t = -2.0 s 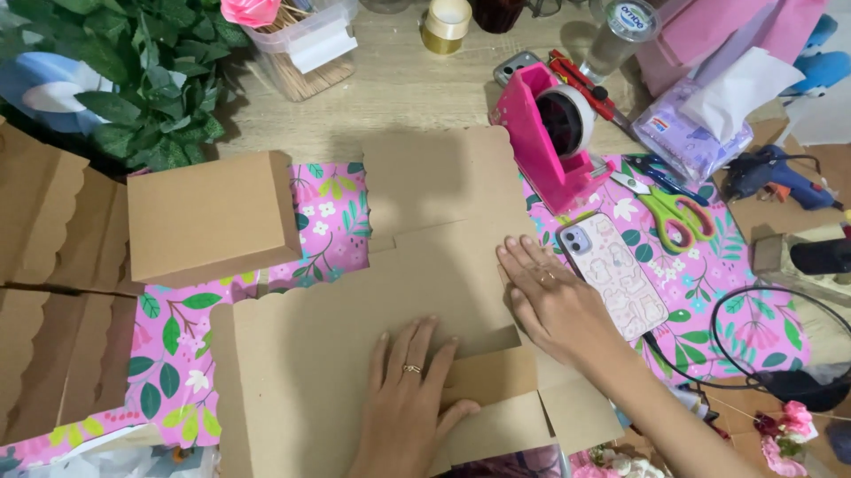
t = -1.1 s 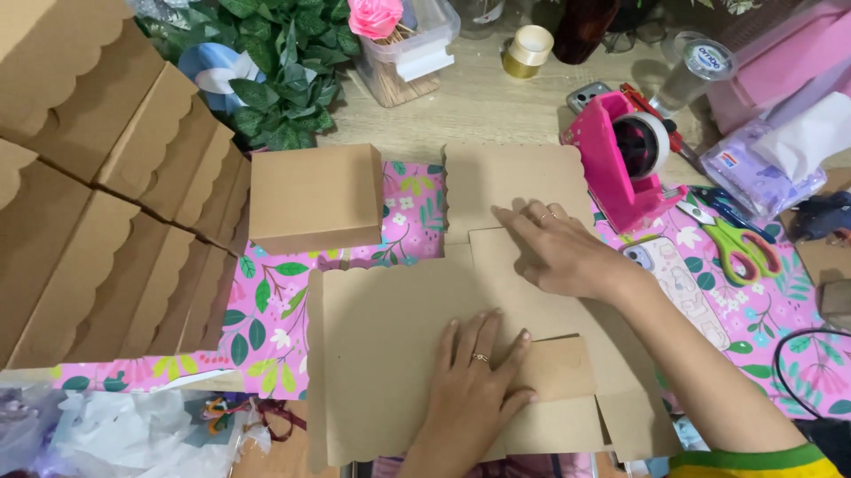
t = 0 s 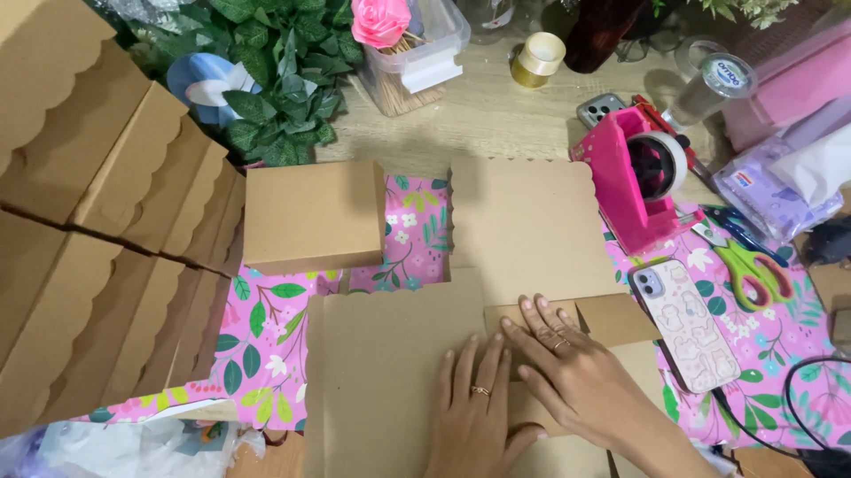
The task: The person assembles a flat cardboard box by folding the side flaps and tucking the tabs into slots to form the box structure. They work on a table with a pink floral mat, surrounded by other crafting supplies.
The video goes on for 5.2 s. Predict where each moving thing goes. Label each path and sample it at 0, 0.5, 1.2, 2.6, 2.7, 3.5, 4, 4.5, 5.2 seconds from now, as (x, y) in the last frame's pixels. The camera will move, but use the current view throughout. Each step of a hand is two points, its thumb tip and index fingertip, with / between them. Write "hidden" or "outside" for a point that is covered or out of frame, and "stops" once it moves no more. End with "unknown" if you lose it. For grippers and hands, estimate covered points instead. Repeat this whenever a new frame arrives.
brown cardboard box blank with scalloped flaps: (489, 392) (491, 390) (498, 402) (537, 410) (536, 411) (533, 410) (528, 390) (515, 379) (514, 380)
left hand: (552, 424)/(506, 348) (547, 428)/(506, 351) outside/(505, 422) (515, 471)/(489, 463) (505, 461)/(473, 437) (490, 454)/(464, 394) (491, 452)/(466, 395) (487, 451)/(467, 389) (485, 450)/(465, 386)
right hand: (524, 368)/(506, 320) (530, 351)/(522, 302) (571, 449)/(546, 392) (549, 451)/(558, 448) (539, 446)/(558, 441) (520, 463)/(540, 359) (531, 401)/(520, 326) (514, 303)/(484, 279) (517, 353)/(486, 340)

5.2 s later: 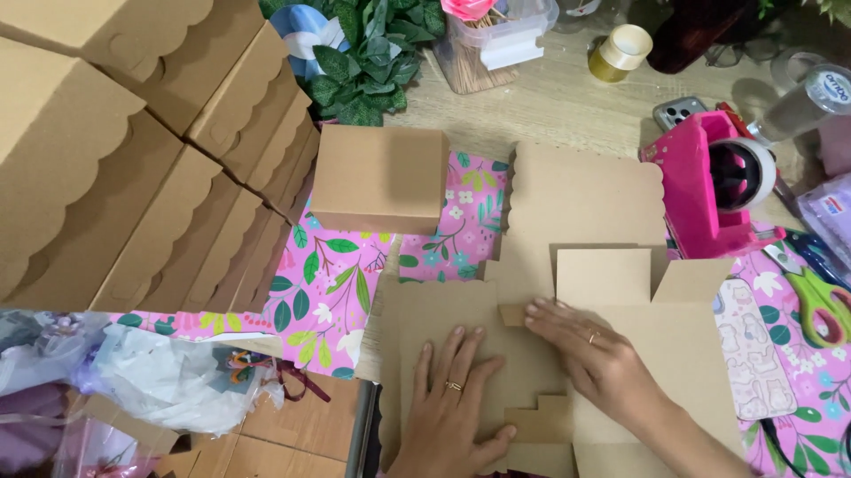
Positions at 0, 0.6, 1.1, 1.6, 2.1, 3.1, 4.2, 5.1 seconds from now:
brown cardboard box blank with scalloped flaps: (552, 365) (558, 374) (561, 381) (568, 392) (569, 397) (571, 381) (566, 383) (574, 353)
left hand: (510, 429)/(500, 364) (493, 433)/(488, 374) (404, 337)/(407, 332) (415, 330)/(428, 328) (412, 325)/(411, 356) (417, 328)/(416, 354) (391, 336)/(404, 333) (398, 316)/(397, 282)
right hand: (560, 339)/(530, 320) (542, 346)/(509, 311) (499, 333)/(483, 294) (466, 346)/(455, 296) (500, 363)/(433, 324) (501, 362)/(436, 322) (483, 328)/(458, 305) (489, 403)/(469, 359)

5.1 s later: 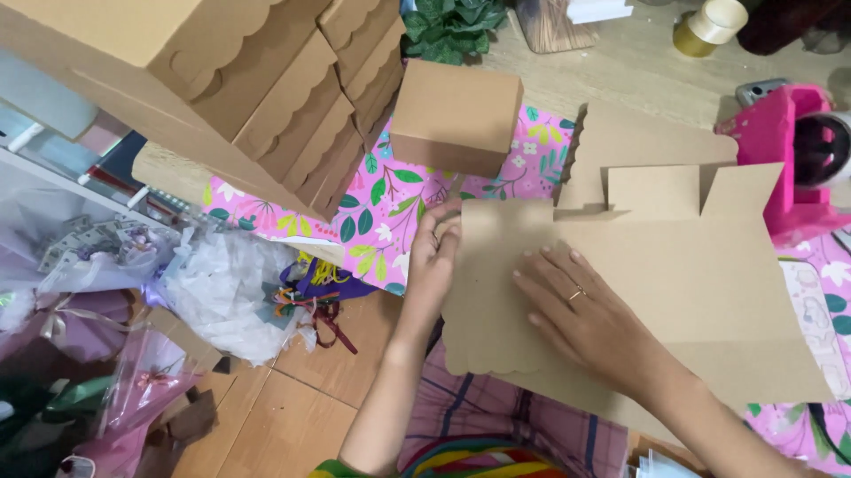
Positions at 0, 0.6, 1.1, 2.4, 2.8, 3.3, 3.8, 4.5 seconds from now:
brown cardboard box blank with scalloped flaps: (622, 281) (624, 302) (624, 287) (629, 310) (626, 310) (623, 307) (624, 306) (592, 300)
left hand: (454, 234)/(457, 204) (464, 271)/(462, 235) (444, 324)/(446, 290) (490, 338)/(478, 318) (460, 336)/(470, 315) (456, 337)/(434, 353) (454, 343)/(460, 359) (400, 304)/(393, 288)
right hand: (531, 317)/(517, 276) (532, 391)/(523, 350) (538, 364)/(541, 359) (541, 354)/(543, 334) (484, 358)/(477, 344) (471, 401)/(481, 377) (462, 351)/(472, 337) (631, 450)/(636, 407)

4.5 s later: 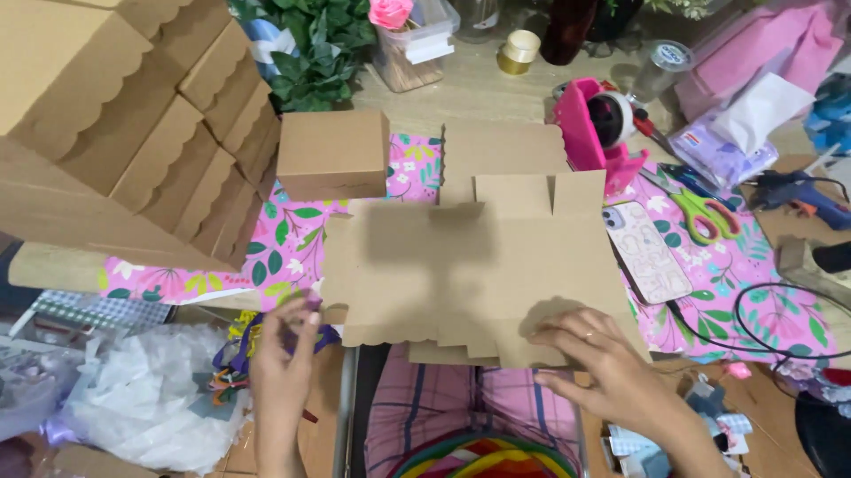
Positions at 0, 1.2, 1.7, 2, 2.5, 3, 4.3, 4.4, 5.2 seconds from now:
brown cardboard box blank with scalloped flaps: (476, 268) (482, 268) (479, 271) (470, 281) (474, 283) (476, 282) (476, 286) stops
left hand: (315, 321)/(308, 311) (536, 354)/(542, 341) (543, 326)/(557, 302) (574, 321)/(580, 312) (572, 314)/(570, 321) (570, 314)/(576, 324) (578, 334)/(563, 346) (577, 335)/(567, 347) (571, 328)/(567, 333)
right hand: (538, 380)/(533, 343) (594, 323)/(592, 311) (574, 351)/(587, 326) (573, 327)/(591, 312) (577, 336)/(588, 358) (577, 335)/(582, 350) (572, 345)/(577, 353) (571, 346)/(576, 353) (577, 348)/(582, 349)

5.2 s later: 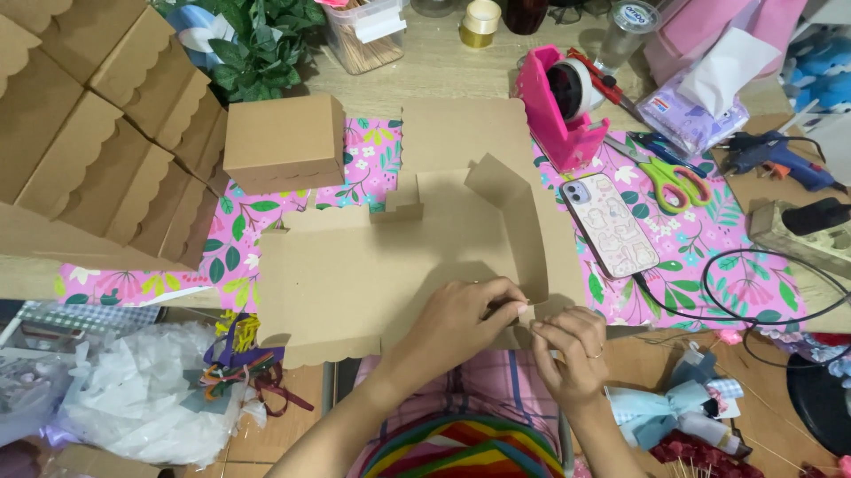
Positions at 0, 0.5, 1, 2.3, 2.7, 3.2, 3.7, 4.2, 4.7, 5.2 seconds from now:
brown cardboard box blank with scalloped flaps: (423, 270) (425, 270) (423, 270) (469, 285) (478, 269) (486, 231) (458, 213) stops
left hand: (521, 306)/(521, 311) (524, 308)/(528, 313) (526, 309)/(531, 310) (540, 376)/(555, 389) (485, 378)/(515, 389) (394, 287)/(420, 261) (488, 324)/(499, 287) (478, 302)/(483, 278) (466, 295)/(455, 302) (465, 301)/(453, 308)
right hand: (535, 326)/(538, 327) (535, 324)/(542, 331) (539, 315)/(544, 323) (656, 296)/(654, 271) (624, 323)/(620, 301) (565, 358)/(565, 303) (512, 335)/(499, 301) (511, 320)/(533, 284) (491, 311)/(506, 275) (490, 313)/(502, 277)

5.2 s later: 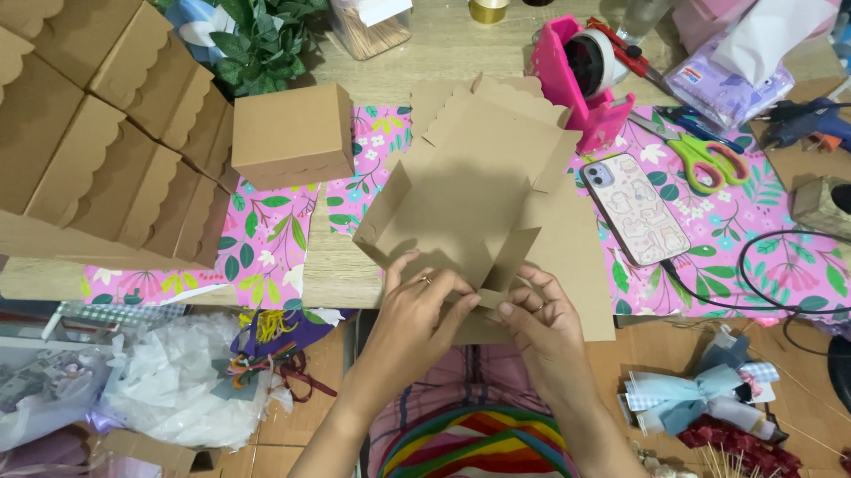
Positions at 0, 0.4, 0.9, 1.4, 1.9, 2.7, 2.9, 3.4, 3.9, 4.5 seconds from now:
brown cardboard box blank with scalloped flaps: (463, 199) (462, 202) (462, 199) (463, 202) (466, 201) (490, 210) (489, 210) (496, 213) (509, 224) (510, 237)
left hand: (476, 297)/(464, 304) (472, 311)/(466, 311) (472, 305)/(473, 306) (478, 311)/(480, 298) (480, 316)/(489, 293) (463, 315)/(462, 323) (458, 313)/(468, 318) (491, 314)/(481, 294) (440, 180)/(447, 176) (450, 177)/(464, 177)
right hand: (504, 306)/(516, 268) (507, 307)/(521, 276) (512, 303)/(524, 281) (505, 302)/(509, 295) (497, 301)/(494, 313) (568, 244)/(569, 223) (560, 237)/(558, 220) (554, 246)/(557, 244) (550, 287)/(549, 280) (546, 286)/(546, 285)

